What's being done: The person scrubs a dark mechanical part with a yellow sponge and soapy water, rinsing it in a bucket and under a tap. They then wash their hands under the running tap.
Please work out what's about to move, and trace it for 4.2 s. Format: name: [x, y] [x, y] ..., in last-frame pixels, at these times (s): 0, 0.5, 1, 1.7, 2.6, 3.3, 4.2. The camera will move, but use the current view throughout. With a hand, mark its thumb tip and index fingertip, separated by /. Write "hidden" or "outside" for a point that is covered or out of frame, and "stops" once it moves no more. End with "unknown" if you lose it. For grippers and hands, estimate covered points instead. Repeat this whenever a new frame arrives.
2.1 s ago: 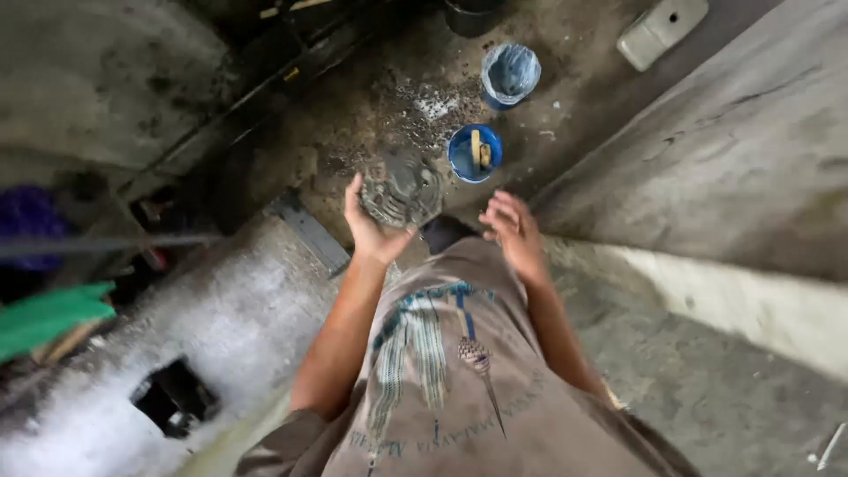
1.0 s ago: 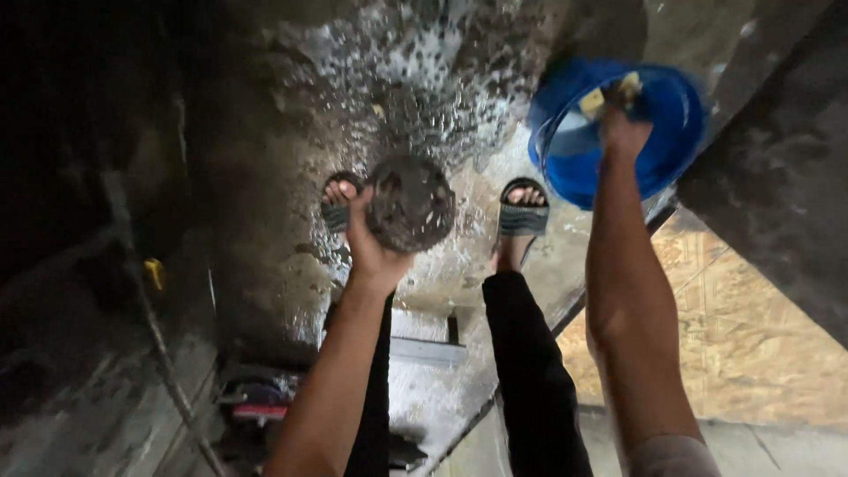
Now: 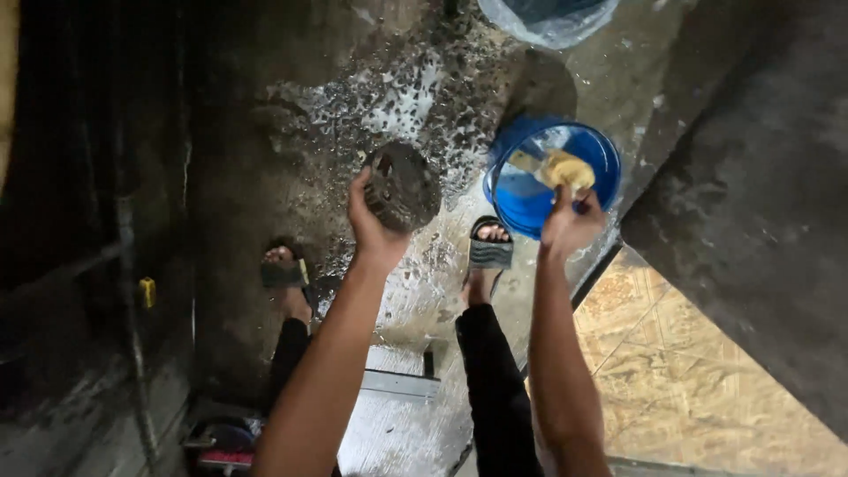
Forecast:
round black slotted mechanical part: [401, 188] [376, 199] [269, 178] [251, 147] [220, 147] [264, 166] [255, 89]
yellow sponge: [568, 171] [422, 179] [297, 206] [257, 137] [311, 144] [261, 95] [313, 145]
left hand: [365, 169]/[390, 162] [343, 194]/[358, 192] [238, 158]/[271, 150] [214, 114]/[256, 110] [151, 118]/[205, 104] [217, 100]/[273, 118] [199, 54]/[256, 53]
right hand: [559, 178]/[563, 195] [410, 190]/[445, 167] [295, 211]/[290, 163] [256, 145]/[262, 132] [329, 116]/[326, 128] [265, 83]/[268, 82] [319, 161]/[303, 119]

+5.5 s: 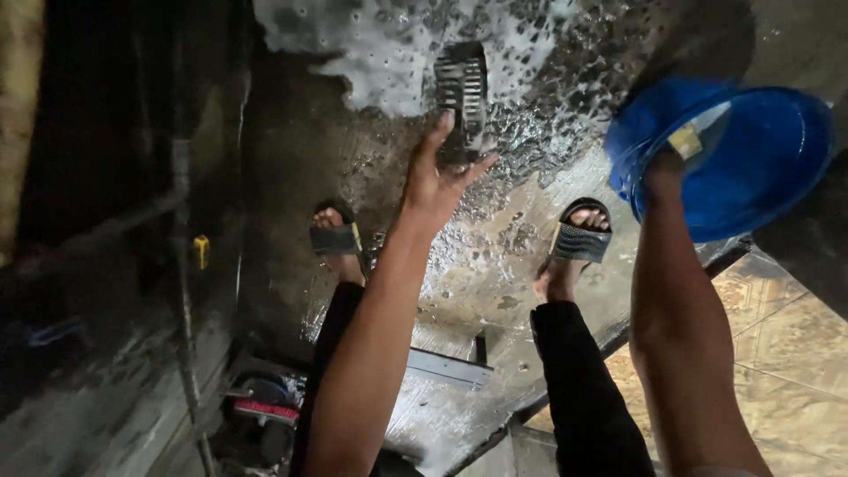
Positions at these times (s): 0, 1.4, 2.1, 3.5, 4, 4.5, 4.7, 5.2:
round black slotted mechanical part: [461, 101] [511, 156] [520, 192] [429, 144] [443, 132] [544, 123] [472, 108] [473, 295]
yellow sponge: hidden [524, 221] [595, 226] [480, 203] [480, 186] [576, 168] [487, 277] [535, 210]
left hand: [445, 114]/[462, 112] [495, 150]/[480, 126] [513, 194]/[502, 128] [312, 86]/[434, 85] [379, 77]/[462, 84] unknown
right hand: [653, 164]/[651, 162] [552, 255]/[519, 231] [658, 204]/[625, 169] [436, 223]/[437, 208] [460, 207]/[454, 204] [532, 181]/[561, 208] [467, 270]/[459, 300] [514, 194]/[541, 178]

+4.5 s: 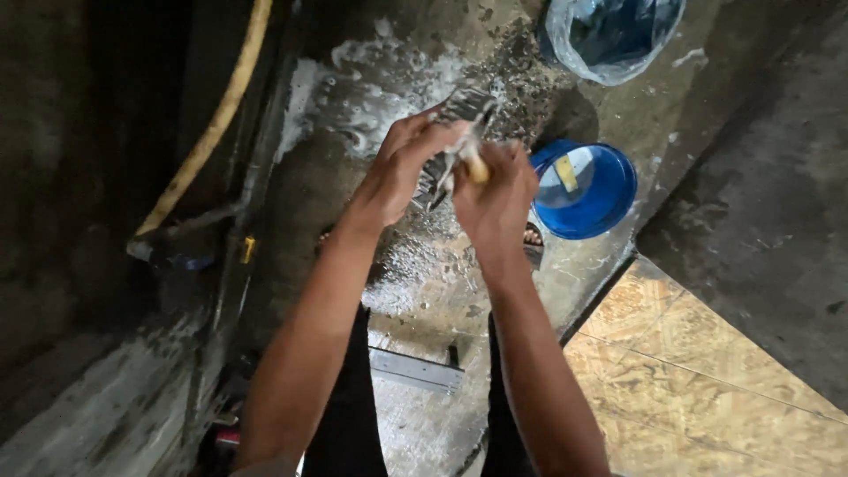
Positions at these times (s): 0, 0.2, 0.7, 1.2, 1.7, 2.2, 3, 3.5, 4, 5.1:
round black slotted mechanical part: [454, 142] [438, 142] [440, 203] [435, 175] [382, 91] outside outside outside outside [524, 38]
yellow sponge: [473, 163] [445, 205] [472, 195] [455, 178] [611, 175] hidden hidden hidden hidden [576, 195]
left hand: [460, 127]/[469, 125] [447, 130]/[447, 102] [452, 180]/[455, 186] [430, 126]/[449, 149] [356, 53]/[381, 60] outside outside outside outside outside/[526, 2]
right hand: [460, 168]/[469, 177] [438, 202]/[436, 216] [459, 187]/[470, 180] [449, 160]/[447, 150] [594, 184]/[607, 165] outside outside outside outside [569, 153]/[571, 139]

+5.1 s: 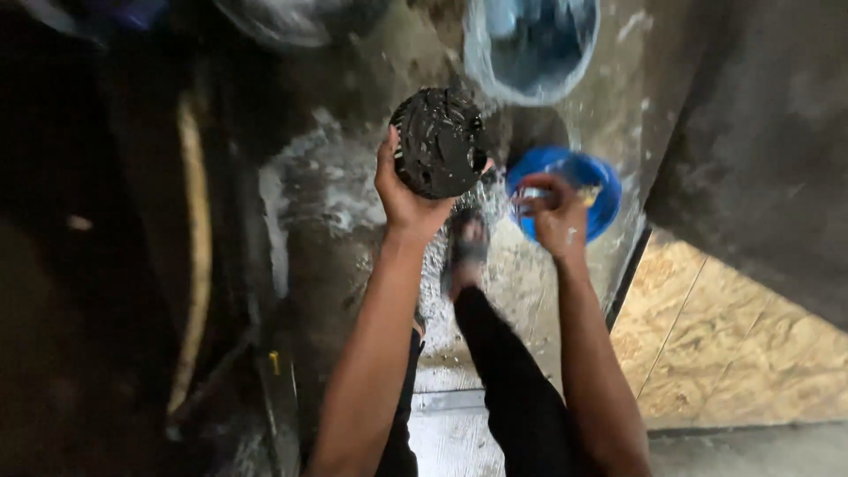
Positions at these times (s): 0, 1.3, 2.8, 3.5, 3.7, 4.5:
round black slotted mechanical part: [439, 143] [456, 228] [470, 221] [478, 225] [462, 230] [458, 249]
yellow-handled scrub brush: hidden [550, 253] [485, 247] [488, 223] [469, 235] [491, 235]
left hand: [392, 121]/[428, 107] [440, 232]/[444, 214] [452, 217]/[460, 211] [464, 220]/[469, 214] [446, 223]/[457, 217] [445, 236]/[459, 226]
right hand: [534, 193]/[531, 179] [557, 291]/[563, 268] [494, 264]/[492, 255] [496, 254]/[493, 240] [487, 259]/[481, 249] [499, 249]/[503, 241]

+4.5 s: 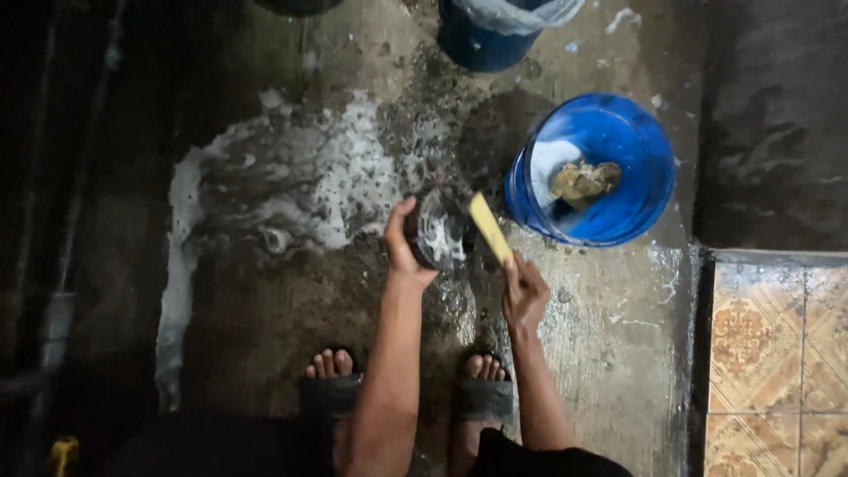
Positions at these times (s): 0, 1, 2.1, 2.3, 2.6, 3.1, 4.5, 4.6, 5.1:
round black slotted mechanical part: [441, 225] [441, 224] [426, 195] [455, 220] [453, 235] [464, 223] [447, 185] [443, 184] [436, 201]
yellow-handled scrub brush: [490, 229] [481, 235] [468, 225] [483, 199] [488, 215] [486, 217] [571, 165] [559, 176] [532, 231]
left hand: [419, 194]/[442, 189] [425, 191]/[442, 193] [422, 197]/[423, 182] [425, 202]/[437, 190] [436, 189]/[458, 191] [440, 196]/[452, 196] [418, 193]/[407, 171] [399, 183]/[420, 166] [400, 188]/[415, 198]
right hand: [504, 255]/[508, 247] [492, 257]/[490, 251] [487, 257]/[479, 255] [506, 242]/[497, 236] [515, 246]/[515, 236] [507, 262]/[500, 252] [586, 193]/[600, 179] [568, 196]/[578, 188] [553, 265]/[552, 251]

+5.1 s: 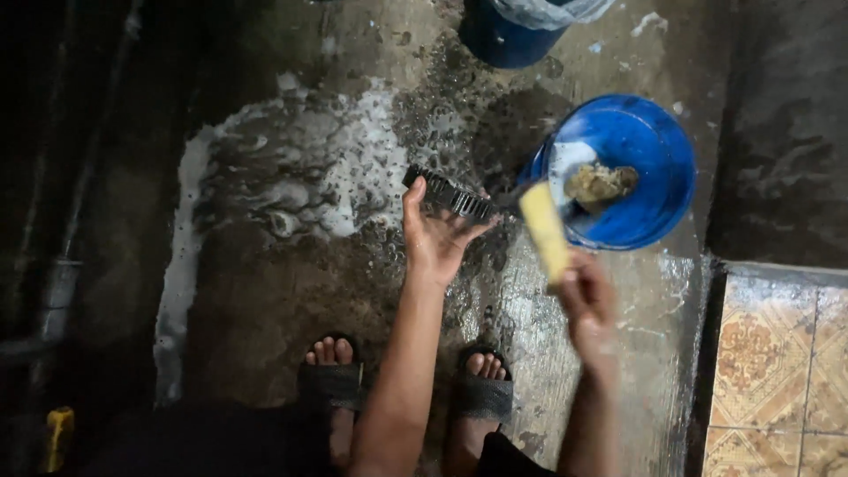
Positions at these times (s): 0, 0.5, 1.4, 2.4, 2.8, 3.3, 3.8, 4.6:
round black slotted mechanical part: [452, 196] [460, 210] [469, 214] [468, 221] [478, 222] [522, 240] stops
yellow-handled scrub brush: [546, 232] [505, 242] [500, 241] [509, 238] [526, 270] [550, 281] [557, 267] [551, 276]
left hand: [417, 180]/[430, 192] [468, 198]/[428, 184] [493, 222]/[433, 191] [471, 212]/[431, 194] [495, 221]/[449, 187] [444, 215]/[471, 191] [476, 224]/[483, 219] [490, 211]/[493, 209]
right hand: [566, 267]/[566, 254] [523, 252]/[512, 271] [531, 255]/[532, 260] [536, 252]/[537, 257] [549, 273]/[540, 283] [561, 274]/[544, 278] [575, 265]/[562, 266] [573, 277]/[560, 277]

